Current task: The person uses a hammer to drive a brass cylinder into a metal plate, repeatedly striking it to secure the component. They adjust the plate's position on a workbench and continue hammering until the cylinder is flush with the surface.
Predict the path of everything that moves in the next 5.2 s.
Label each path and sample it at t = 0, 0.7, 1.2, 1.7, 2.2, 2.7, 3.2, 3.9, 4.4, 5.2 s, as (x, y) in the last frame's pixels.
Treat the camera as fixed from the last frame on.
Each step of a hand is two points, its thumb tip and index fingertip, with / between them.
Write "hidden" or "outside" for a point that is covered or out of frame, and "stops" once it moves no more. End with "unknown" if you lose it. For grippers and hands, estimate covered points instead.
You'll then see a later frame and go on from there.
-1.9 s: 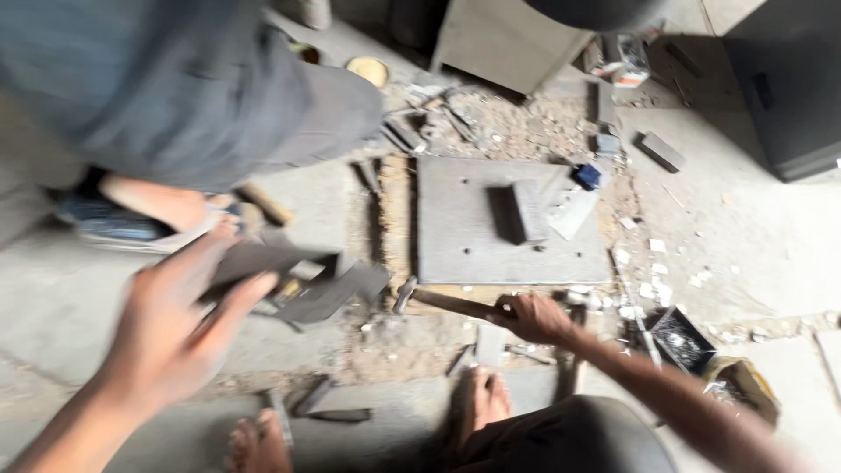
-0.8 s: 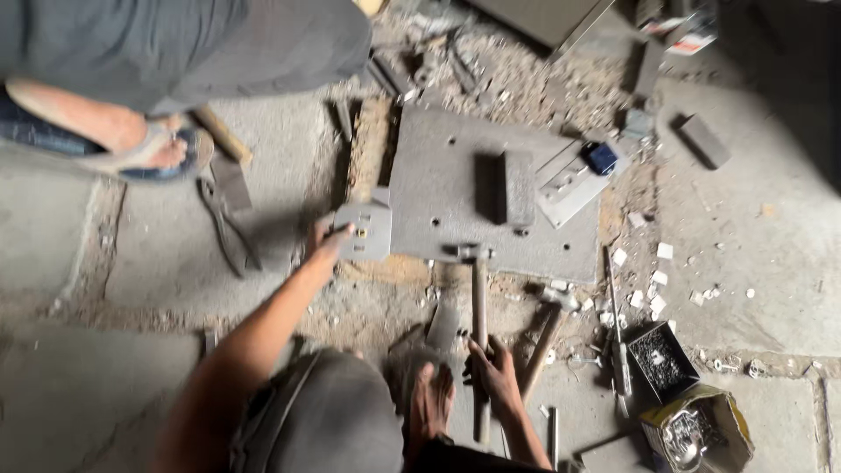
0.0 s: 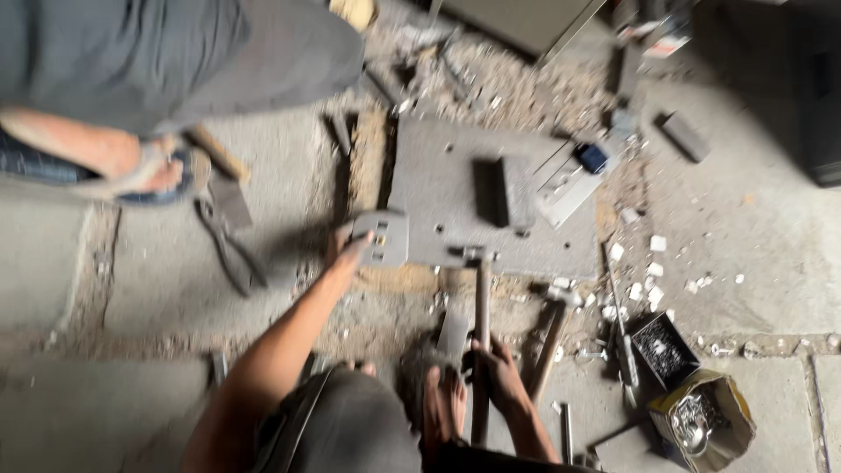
octagonal metal plate with brass cylinder: (380, 238) (377, 229) (377, 231) (381, 234) (379, 234) (377, 232) (380, 234) (381, 238) (410, 227) (455, 262)
ball-peen hammer with long wooden handle: (482, 331) (435, 270) (425, 263) (425, 264) (426, 268) (438, 272) (428, 273) (459, 289) (511, 313) (542, 310)
left hand: (371, 236)/(371, 227) (368, 224)/(360, 213) (367, 228)/(357, 213) (370, 232)/(362, 216) (369, 233)/(363, 219) (367, 228)/(355, 218) (366, 235)/(360, 220) (369, 237)/(358, 228) (384, 225)/(390, 220) (447, 197)/(499, 214)
right hand: (475, 343)/(470, 337) (444, 305)/(453, 274) (441, 296)/(444, 267) (441, 301)/(442, 267) (445, 302)/(446, 271) (448, 305)/(450, 280) (448, 304)/(446, 278) (460, 315)/(454, 300) (511, 327)/(513, 307) (472, 291)/(482, 290)

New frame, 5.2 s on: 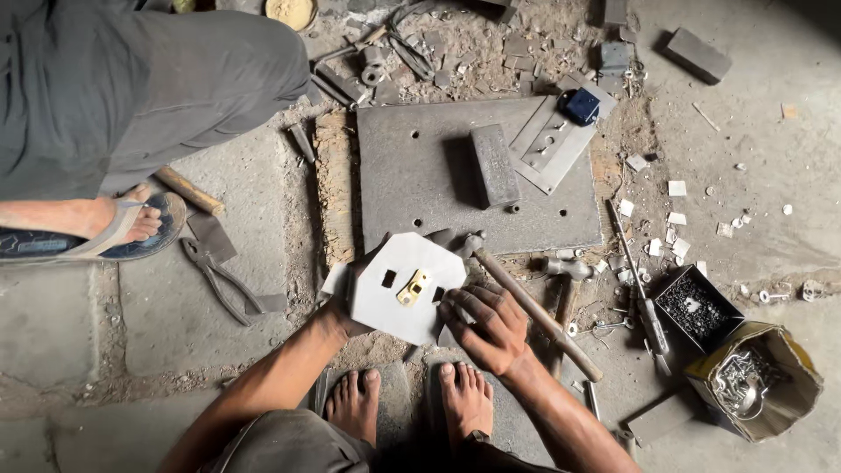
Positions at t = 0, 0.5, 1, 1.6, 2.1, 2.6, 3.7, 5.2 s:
octagonal metal plate with brass cylinder: (409, 289) (430, 289) (350, 328) (370, 300) (364, 300) (437, 263) (452, 279) (444, 272)
left hand: (381, 228)/(449, 229) (395, 280)/(396, 247) (356, 318)/(357, 313) (366, 284)/(371, 282) (362, 285)/(364, 284) (442, 246)/(441, 248) (443, 255)/(446, 254) (434, 251)/(434, 252)
right hand: (439, 311)/(446, 311) (469, 301)/(467, 284) (668, 313)/(682, 299) (670, 311)/(680, 308) (687, 314)/(706, 308) (532, 318)/(530, 307) (469, 280)/(466, 271) (486, 273)/(470, 273)

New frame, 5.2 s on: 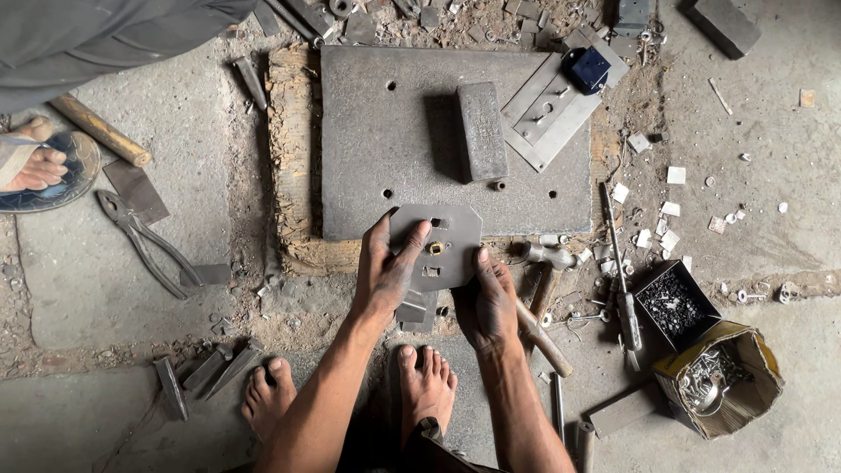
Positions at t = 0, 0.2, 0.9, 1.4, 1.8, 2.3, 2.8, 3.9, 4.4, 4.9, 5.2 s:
octagonal metal plate with brass cylinder: (436, 248) (432, 247) (436, 245) (410, 238) (332, 219) (327, 201) stops
ball-peen hammer with long wooden handle: (528, 325) (528, 325) (528, 325) (528, 325) (528, 325) (473, 286) (431, 279) (328, 245) (321, 249) (352, 262) (351, 244)
left hand: (427, 225)/(425, 224) (422, 225)/(420, 226) (426, 230)/(395, 212) (397, 225)/(363, 215) (315, 202)/(317, 197) (315, 188)/(297, 183) (322, 191)/(310, 185) (311, 191)/(311, 183) stops
right hand: (484, 251)/(465, 251) (480, 250)/(462, 248) (481, 250)/(460, 247) (451, 236)/(431, 240) (420, 232)/(396, 234) (501, 291)/(502, 276) (469, 290)/(471, 255) (410, 253)/(402, 218) (414, 262)/(405, 230) (423, 272)/(416, 249) (435, 269)/(427, 240)

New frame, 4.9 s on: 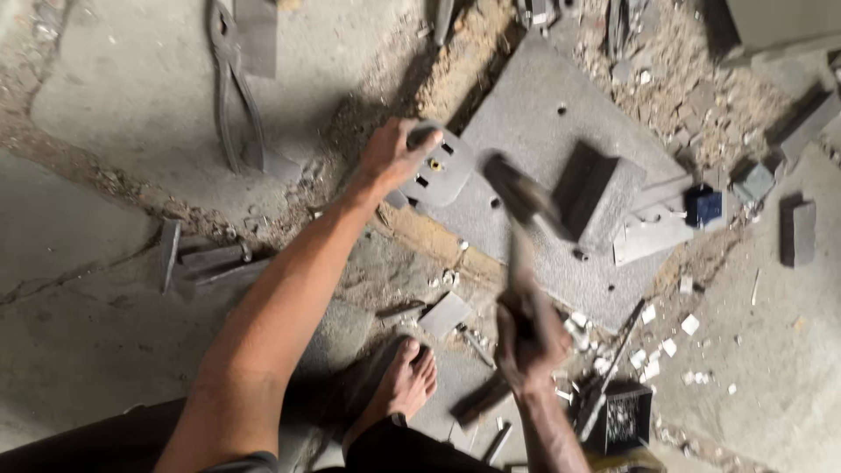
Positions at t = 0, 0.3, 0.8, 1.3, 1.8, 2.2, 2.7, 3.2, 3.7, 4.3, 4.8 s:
ball-peen hammer with long wooden handle: (524, 269) (503, 240) (540, 274) (651, 405) (531, 298) (527, 313) (486, 228) (526, 263) (609, 348) (475, 230) (504, 252)
right hand: (506, 296)/(516, 274) (498, 294)/(510, 265) (509, 301)/(517, 281) (513, 289)/(513, 273) (498, 286)/(501, 269) (497, 301)/(489, 288) (489, 286)/(500, 251) (503, 291)/(513, 271) (507, 293)/(512, 268) (484, 277)/(495, 247) (485, 281)/(502, 252)

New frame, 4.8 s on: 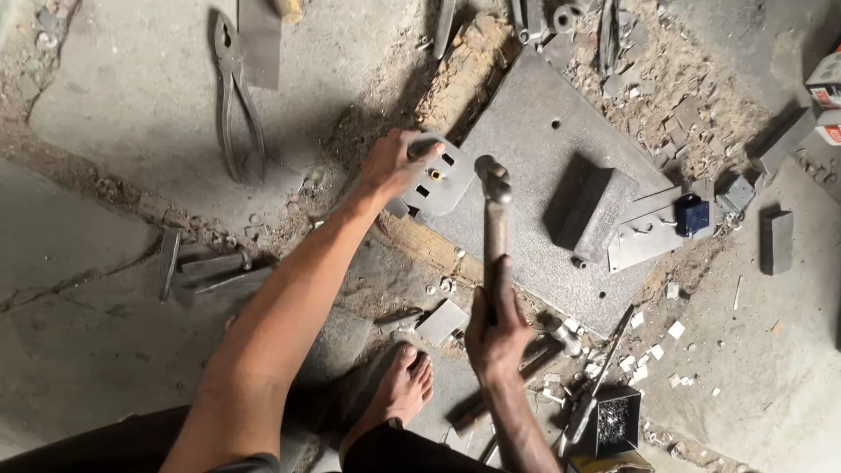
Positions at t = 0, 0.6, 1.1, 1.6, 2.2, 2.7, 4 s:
octagonal metal plate with brass cylinder: (435, 175) (432, 171) (430, 192) (423, 180) stops
ball-peen hammer with long wooden handle: (497, 256) (484, 253) (497, 323) (483, 314) (648, 436) (607, 440) (610, 430)
left hand: (438, 146)/(441, 143) (431, 139)/(427, 138) (421, 162)/(416, 132) (405, 167)/(400, 164) (406, 169)/(400, 159) stops
right hand: (479, 284)/(495, 256) (479, 291)/(501, 256) (489, 330)/(514, 306) (480, 330)/(493, 313) (503, 328)/(506, 319) (505, 351)/(500, 346) (488, 324)/(484, 319)

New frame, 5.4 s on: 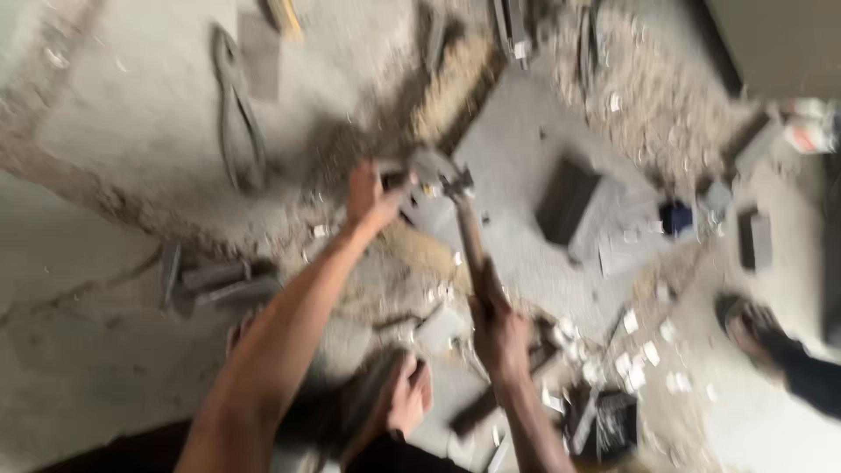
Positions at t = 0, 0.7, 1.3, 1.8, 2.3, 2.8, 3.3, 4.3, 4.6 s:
octagonal metal plate with brass cylinder: (430, 189) (439, 182) (434, 181) (454, 195) (421, 210) (464, 213) (471, 199) (495, 232) (491, 235)
ball-peen hammer with long wooden handle: (474, 250) (478, 258) (518, 267) (515, 344) (495, 360) (481, 390) (499, 393) (541, 401) (545, 342)
thick rectangular steel block: (591, 217) (591, 217) (591, 217) (591, 217) (591, 217) (591, 217) (542, 235) (543, 212) (543, 212)
left hand: (420, 166)/(414, 155) (421, 166)/(414, 154) (416, 164)/(409, 156) (419, 187)/(430, 177) (407, 200)/(396, 185) (444, 203)/(443, 198) (456, 194)/(452, 184) (489, 224)/(470, 206) (486, 229)/(463, 210)
right hand: (488, 301)/(497, 276) (491, 294)/(501, 268) (490, 295)/(513, 267) (502, 359)/(529, 329) (485, 371)/(506, 340) (553, 294)/(606, 298) (506, 258)/(544, 266) (518, 417)/(548, 391) (524, 375)/(558, 350)

